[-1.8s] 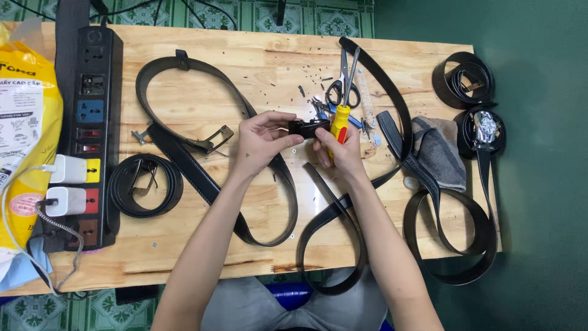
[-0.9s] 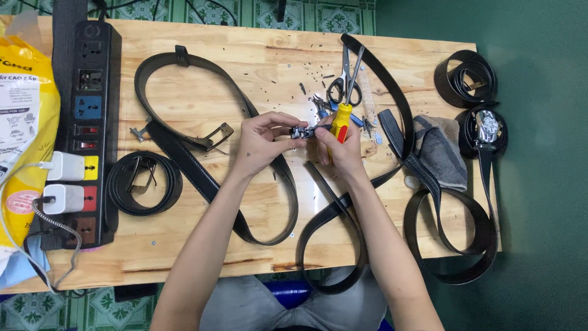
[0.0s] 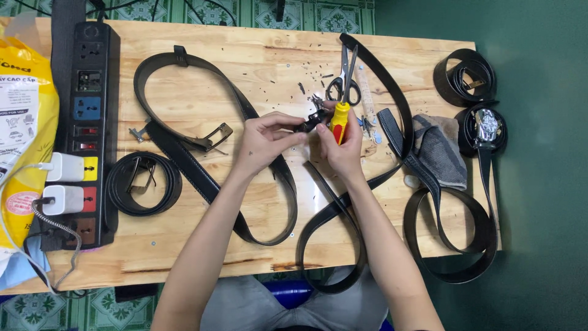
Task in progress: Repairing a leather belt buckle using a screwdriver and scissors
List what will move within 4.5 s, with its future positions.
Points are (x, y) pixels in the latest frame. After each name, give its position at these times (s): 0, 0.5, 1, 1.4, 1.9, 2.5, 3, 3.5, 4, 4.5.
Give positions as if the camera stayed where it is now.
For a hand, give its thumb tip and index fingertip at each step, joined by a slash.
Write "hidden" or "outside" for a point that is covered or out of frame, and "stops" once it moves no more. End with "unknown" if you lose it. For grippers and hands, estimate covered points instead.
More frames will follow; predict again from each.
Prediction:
black belt buckle: (314, 120) (279, 90) (281, 92) (283, 94) (283, 96) (285, 96) (316, 117) (314, 116) (316, 121) (300, 130)
yellow and red handled screwdriver-like tool: (342, 109) (303, 123) (304, 123) (301, 124) (301, 123) (305, 125) (345, 115) (350, 117) (349, 118) (357, 114)
left hand: (306, 139)/(300, 118) (281, 111)/(260, 95) (276, 108)/(258, 92) (275, 108)/(249, 96) (278, 108)/(247, 97) (280, 111)/(245, 99) (312, 133)/(298, 130) (310, 132)/(296, 134) (309, 133)/(296, 134) (317, 143)/(321, 147)
right hand: (321, 124)/(326, 104) (309, 138)/(308, 116) (310, 135)/(307, 119) (310, 138)/(309, 121) (307, 138)/(306, 119) (311, 139)/(309, 117) (315, 134)/(322, 122) (314, 132)/(330, 117) (311, 137)/(324, 121) (325, 120)/(334, 110)

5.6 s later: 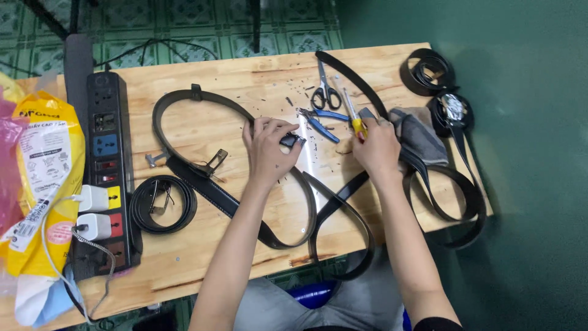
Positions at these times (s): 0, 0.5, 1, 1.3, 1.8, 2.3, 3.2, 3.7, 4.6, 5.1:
black belt buckle: (290, 141) (293, 145) (293, 145) (292, 148) (278, 127) (289, 128) (295, 135) (294, 137) (292, 130) (291, 131)
left hand: (298, 144)/(298, 128) (295, 151)/(298, 137) (296, 153)/(297, 134) (295, 158)/(297, 141) (290, 130)/(275, 120) (298, 133)/(288, 118) (303, 129)/(301, 122) (302, 131)/(299, 124) (302, 127)/(299, 112) (303, 130)/(299, 116)
right hand: (355, 138)/(364, 121) outside outside (325, 176)/(322, 169) (300, 115)/(300, 117) (310, 123)/(306, 118) (308, 127)/(309, 122) stops

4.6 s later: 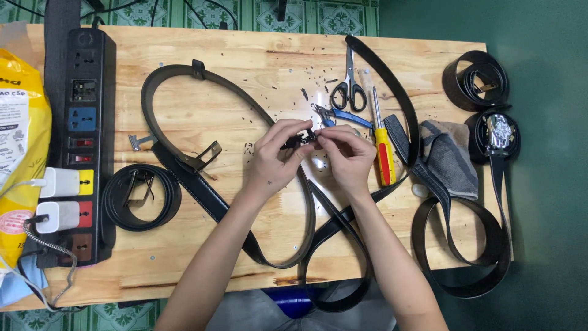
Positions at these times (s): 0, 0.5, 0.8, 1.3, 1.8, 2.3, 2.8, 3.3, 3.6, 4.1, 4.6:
right hand: (318, 137)/(320, 133) (317, 137)/(319, 133) (316, 137)/(318, 133) (317, 138)/(319, 132) (318, 138)/(320, 132) (318, 139)/(320, 133) (318, 139)/(320, 133) (321, 143)/(325, 144) (315, 146)/(313, 151) (308, 150)/(308, 156) (306, 150)/(306, 157)

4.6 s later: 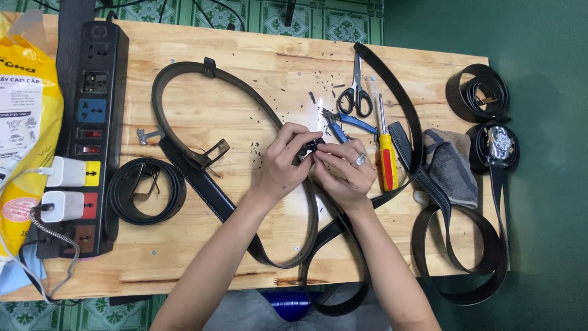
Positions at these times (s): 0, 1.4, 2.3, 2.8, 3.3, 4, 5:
black belt buckle: (309, 149) (302, 146) (304, 149) (316, 142) (320, 136) (313, 140) (309, 147)
left hand: (314, 145)/(321, 134) (319, 148)/(311, 132) (318, 151)/(310, 128) (313, 150)/(313, 124) (315, 142)/(313, 122) (312, 141)/(321, 132) (322, 147)/(321, 137)
right hand: (314, 150)/(314, 156) (322, 153)/(317, 141) (307, 160)/(311, 139) (315, 150)/(325, 130) (321, 146)/(336, 127) (328, 142)/(327, 139) (335, 146)/(328, 139)

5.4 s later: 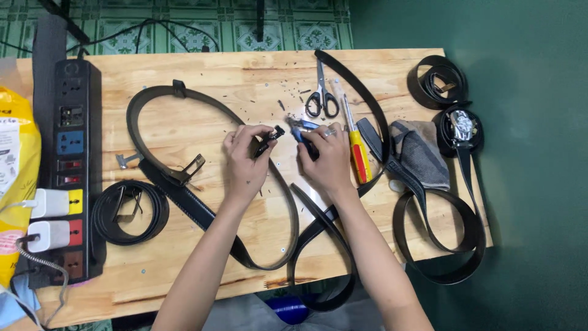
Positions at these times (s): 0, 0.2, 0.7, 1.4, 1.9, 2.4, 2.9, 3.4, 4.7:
black belt buckle: (269, 140) (274, 142) (275, 144) (300, 134) (297, 136) (291, 139) (295, 131) (293, 135) (296, 138)
blue handled cutting pliers: (304, 131) (294, 146) (295, 149) (290, 156) (290, 156) (290, 156) (291, 152) (298, 159) (302, 164)
left hand: (278, 139)/(273, 131) (283, 144)/(278, 134) (285, 144)/(284, 134) (301, 138)/(307, 130) (289, 138)/(299, 131) (291, 149)/(294, 128) (289, 155)/(281, 115) (288, 159)/(287, 121) (296, 141)/(302, 131)
right hand: (303, 144)/(303, 135) (285, 157)/(285, 148) (308, 145)/(302, 137) (309, 141)/(308, 129) (304, 143)/(303, 131) (303, 144)/(302, 132) (304, 138)/(305, 130) (304, 137)/(303, 129) (306, 142)/(316, 114)

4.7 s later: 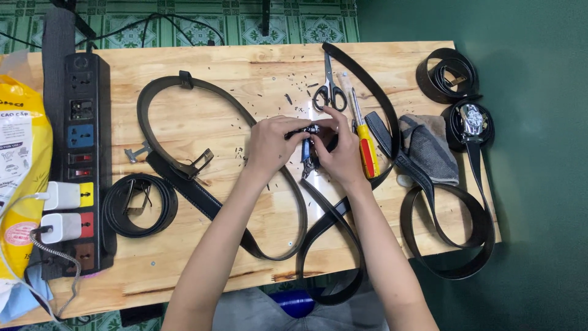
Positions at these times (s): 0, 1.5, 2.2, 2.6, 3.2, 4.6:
long dark leather belt with pin buckle: (243, 112) (214, 152) (233, 133) stops
left hand: (304, 134)/(310, 125) (254, 192)/(239, 170) (314, 142)/(316, 116) (314, 136)/(317, 122) (312, 130)/(316, 117) (305, 129)/(309, 117)
right hand: (314, 136)/(325, 107) (320, 146)/(329, 112) (321, 141)/(330, 106) (320, 139)/(326, 106) (352, 120)/(363, 92) (358, 142)/(370, 129)

